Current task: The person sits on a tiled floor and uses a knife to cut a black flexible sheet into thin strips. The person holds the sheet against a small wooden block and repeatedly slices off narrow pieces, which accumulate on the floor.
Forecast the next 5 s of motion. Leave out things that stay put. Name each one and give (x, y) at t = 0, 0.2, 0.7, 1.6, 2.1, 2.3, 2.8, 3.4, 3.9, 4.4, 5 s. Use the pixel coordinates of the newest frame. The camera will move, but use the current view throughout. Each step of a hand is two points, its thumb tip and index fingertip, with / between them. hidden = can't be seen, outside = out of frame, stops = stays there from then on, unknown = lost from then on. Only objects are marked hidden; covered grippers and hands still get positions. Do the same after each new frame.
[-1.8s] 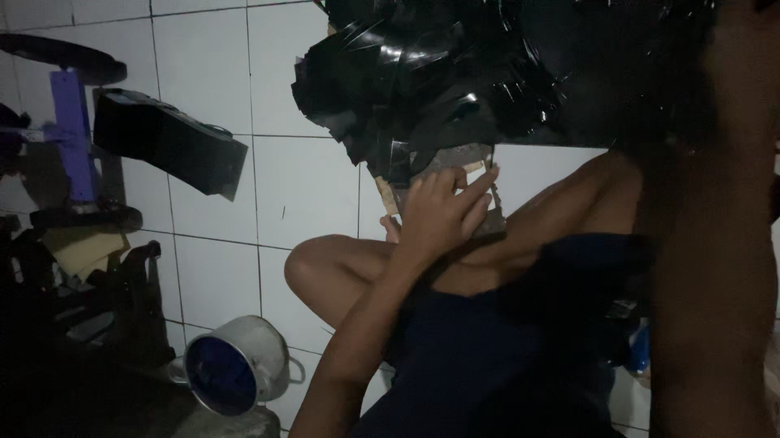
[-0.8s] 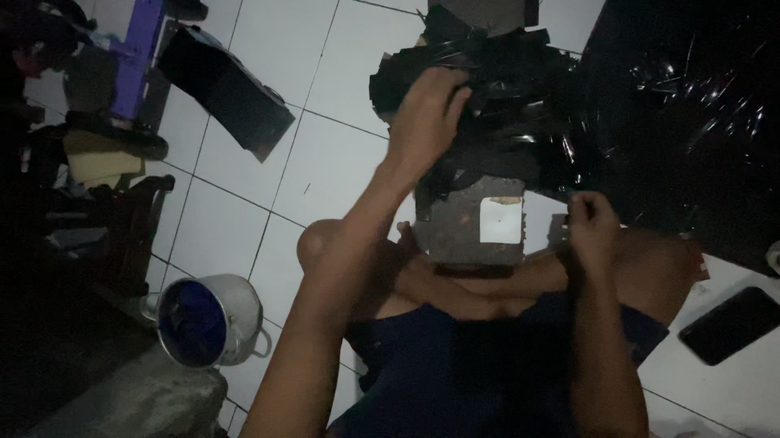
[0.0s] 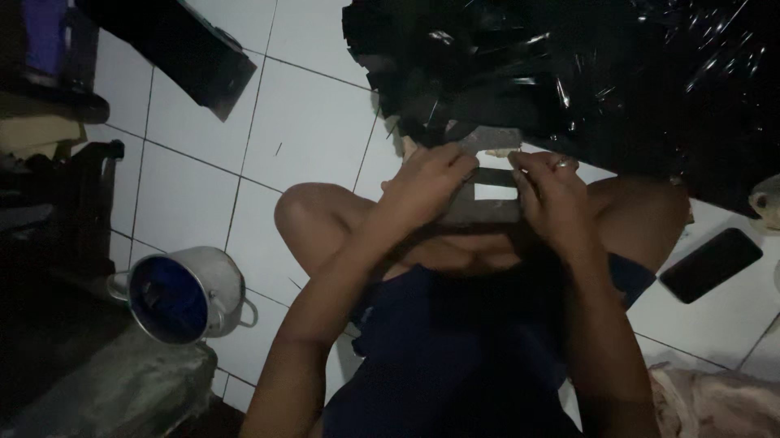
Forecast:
black flexible strip: (480, 175) (469, 178) (472, 181) (473, 188) (503, 181) (508, 181) (514, 182) (518, 179) (547, 167) (508, 212) (442, 175)
left hand: (463, 177)/(477, 162) (485, 185)/(493, 169) (490, 189)/(497, 179) (497, 191)/(511, 177) (482, 189)/(497, 179) (487, 191)/(498, 179) (493, 187)/(503, 178) (501, 188)/(514, 174) (505, 193)/(525, 172) (525, 174)/(541, 170) (466, 194)/(484, 167)
right hand: (516, 175)/(514, 155) (513, 179)/(514, 162) (527, 195)/(514, 175) (526, 162)/(525, 172) (536, 155)/(532, 169) (544, 153)/(538, 165) (545, 145)/(546, 157) (546, 143)/(549, 146) (630, 128)/(622, 134) (503, 300)/(514, 287) (508, 189)/(508, 171)

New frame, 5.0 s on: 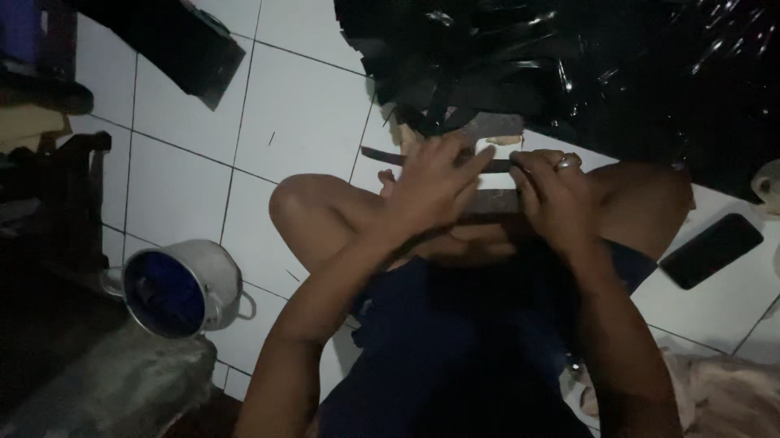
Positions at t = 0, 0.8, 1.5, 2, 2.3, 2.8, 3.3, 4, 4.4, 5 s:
black flexible strip: (445, 162) (427, 170) (438, 188) (497, 167) (504, 167) (513, 170) (513, 173) (516, 171) (519, 167) (535, 149)
left hand: (471, 180)/(489, 151) (489, 182)/(496, 170) (493, 179)/(507, 163) (477, 182)/(497, 167) (480, 181)/(500, 168) (489, 212)/(507, 168) (492, 238)/(507, 168) (502, 219)/(514, 164) (508, 192)/(518, 165) (512, 183)/(536, 157)
right hand: (514, 173)/(514, 155) (530, 177)/(513, 163) (529, 146)/(529, 153) (529, 142)/(526, 155) (533, 138)/(529, 153) (541, 132)/(538, 145) (539, 132)/(540, 141) (537, 127)/(541, 134) (537, 119)/(539, 134) (568, 120)/(577, 130)

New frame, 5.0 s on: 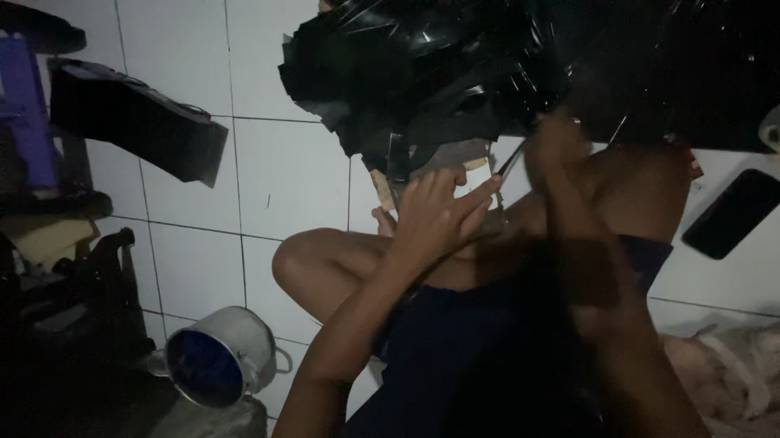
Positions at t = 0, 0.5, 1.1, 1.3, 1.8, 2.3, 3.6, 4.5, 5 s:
black flexible strip: hidden hidden hidden (396, 63) (424, 212) (434, 211) (476, 193) (492, 187) (498, 181)
left hand: (485, 205)/(500, 179) (472, 188)/(479, 164) (397, 76)/(384, 42) (402, 102)/(399, 78) (427, 222)/(434, 201) (461, 213)/(462, 193) (458, 209)/(469, 197) stops
right hand: (546, 119)/(558, 126) (763, 13)/(761, 16) (563, 95)/(570, 90) (571, 108)/(573, 103) (478, 208)/(474, 190) (481, 209)/(472, 190) (495, 171)/(499, 181) (517, 145)/(517, 157) (520, 138)/(523, 149)

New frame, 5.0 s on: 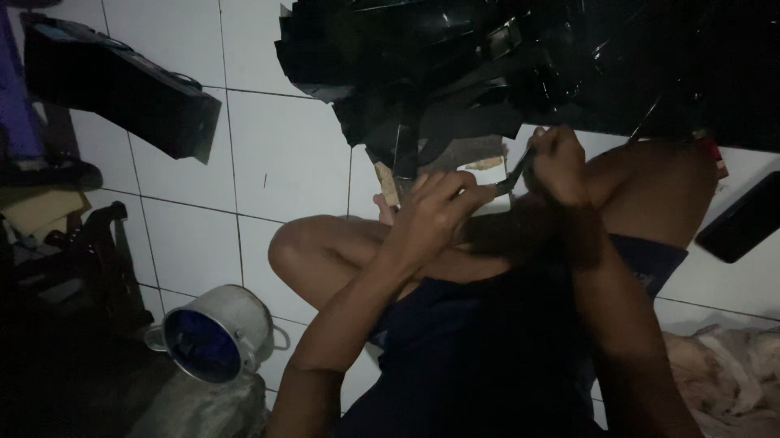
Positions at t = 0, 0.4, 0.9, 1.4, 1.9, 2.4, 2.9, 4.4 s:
black flexible strip: (514, 175) (516, 173) (526, 157) (537, 172) (424, 206) (409, 202) (406, 204) (482, 194)
left hand: (474, 204)/(491, 189) (481, 201)/(494, 189) (497, 209)/(508, 187) (529, 210)/(540, 190) (441, 216)/(455, 186) (467, 204)/(472, 181) (471, 207)/(474, 193) (468, 209)/(488, 191)
right hand: (539, 128)/(540, 139) (541, 128)/(547, 138) (571, 111)/(577, 116) (712, 204)/(678, 205) (514, 209)/(514, 192) (492, 200)/(490, 177) (495, 202)/(491, 184) (512, 168)/(513, 178)

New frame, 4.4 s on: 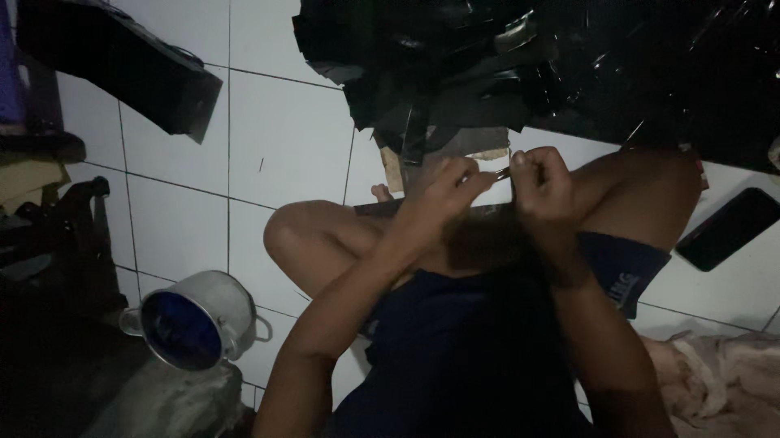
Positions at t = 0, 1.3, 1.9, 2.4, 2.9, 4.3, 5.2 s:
black flexible strip: (487, 180) (504, 173) (509, 171) (515, 162) (532, 157) hidden hidden
left hand: (474, 193)/(495, 176) (477, 192)/(497, 177) (480, 189)/(499, 179) (486, 191)/(496, 178) (491, 197)/(508, 176) (447, 37)/outside (447, 203)/(463, 181)
right hand: (519, 156)/(519, 166) (524, 129)/(526, 139) (531, 126)/(533, 137) (543, 121)/(545, 130) (623, 98)/(624, 99) (579, 125)/(578, 120) (519, 185)/(518, 164)

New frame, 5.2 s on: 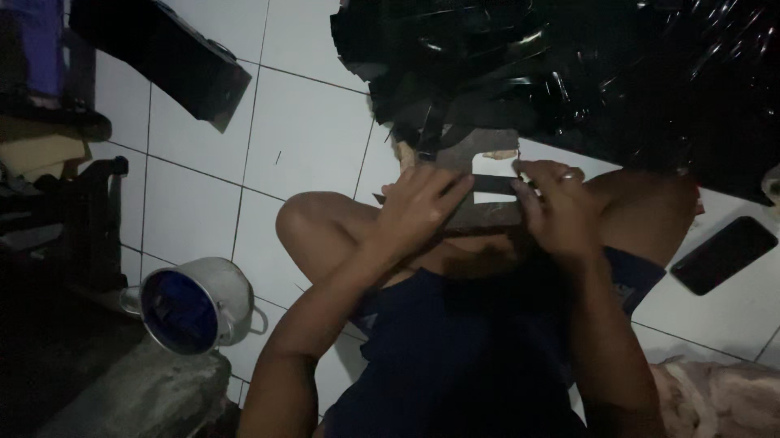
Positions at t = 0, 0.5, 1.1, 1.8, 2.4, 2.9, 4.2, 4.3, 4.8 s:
black flexible strip: (475, 184) (435, 197) (444, 194) (466, 196) (514, 183) (516, 183) (516, 178) (520, 171) (547, 160)
left hand: (453, 198)/(470, 177) (477, 193)/(485, 170) (468, 198)/(482, 185) (484, 197)/(502, 183) (483, 195)/(503, 181) (484, 194)/(503, 182) (491, 199)/(510, 182) (492, 200)/(512, 181) (513, 193)/(521, 175)
right hand: (523, 186)/(523, 166) (498, 186)/(498, 173) (516, 202)/(500, 181) (520, 165)/(521, 174) (536, 157)/(534, 171) (537, 150)/(536, 162) (547, 138)/(547, 144) (551, 139)/(551, 145) (713, 185)/(690, 171)

